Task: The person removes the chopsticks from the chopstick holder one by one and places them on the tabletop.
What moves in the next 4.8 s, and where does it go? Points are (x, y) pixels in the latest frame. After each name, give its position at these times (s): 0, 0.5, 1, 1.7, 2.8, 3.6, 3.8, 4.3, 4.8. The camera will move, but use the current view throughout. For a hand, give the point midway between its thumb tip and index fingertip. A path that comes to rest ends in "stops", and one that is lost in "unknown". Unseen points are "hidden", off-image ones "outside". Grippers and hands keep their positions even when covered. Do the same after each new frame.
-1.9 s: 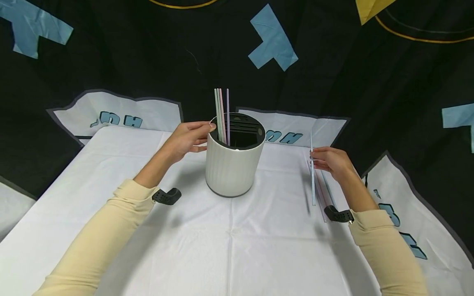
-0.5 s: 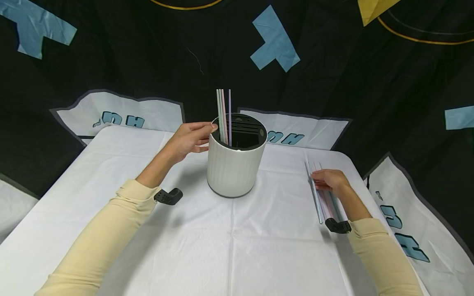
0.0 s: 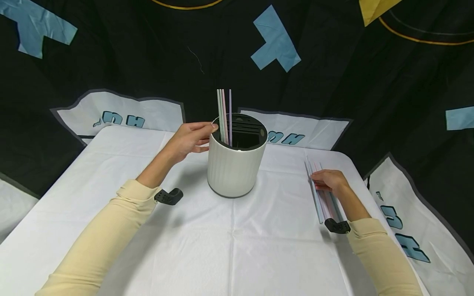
purple chopstick: (230, 120) (230, 120) (230, 120) (230, 120) (231, 120) (239, 114) (245, 109) (268, 100) (295, 98)
right hand: (313, 176) (314, 175) (315, 175) (296, 140) (233, 120) (241, 113) (248, 104) (278, 84) (310, 82)

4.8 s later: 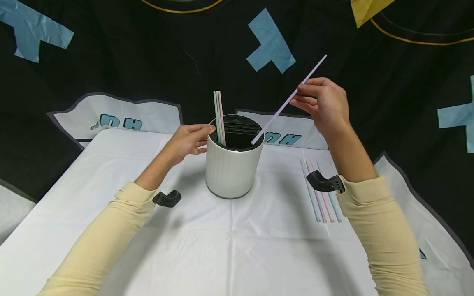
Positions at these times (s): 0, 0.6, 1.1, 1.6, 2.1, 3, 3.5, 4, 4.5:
purple chopstick: (290, 99) (309, 131) (309, 162) (306, 182) (305, 186) (304, 190) stops
right hand: (304, 83) (316, 115) (312, 146) (307, 163) (304, 171) (304, 174) (307, 172) (294, 145) (260, 111)

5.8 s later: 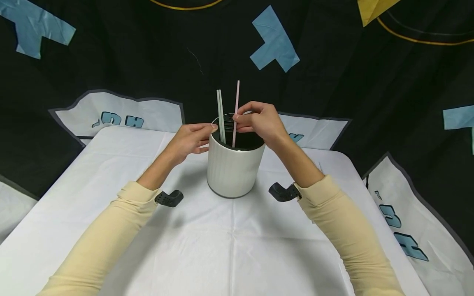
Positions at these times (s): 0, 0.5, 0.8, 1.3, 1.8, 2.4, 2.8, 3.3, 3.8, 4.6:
pink chopstick: (236, 114) (265, 100) (287, 91) (302, 120) (302, 155) (305, 178) (303, 187) (303, 189) (303, 190) (301, 202)
right hand: (237, 115) (271, 88) (296, 74) (306, 101) (305, 137) (304, 162) (301, 169) (302, 172) (302, 173) (305, 168)

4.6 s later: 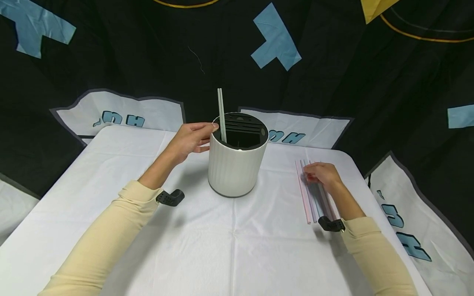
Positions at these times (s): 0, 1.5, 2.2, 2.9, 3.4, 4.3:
pale green chopstick: (224, 116) (224, 116) (223, 117) (248, 106) (277, 95) (312, 128)
right hand: (306, 167) (238, 119) (223, 124) (250, 103) (285, 81) (316, 110)

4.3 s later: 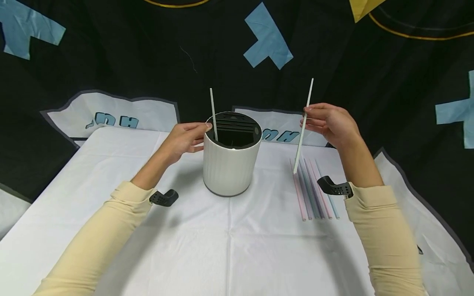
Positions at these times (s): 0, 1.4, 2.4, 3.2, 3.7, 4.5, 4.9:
pale green chopstick: (304, 126) (291, 185) stops
right hand: (308, 108) (290, 169) (294, 169) (289, 152) (265, 115) (216, 121) (216, 121)

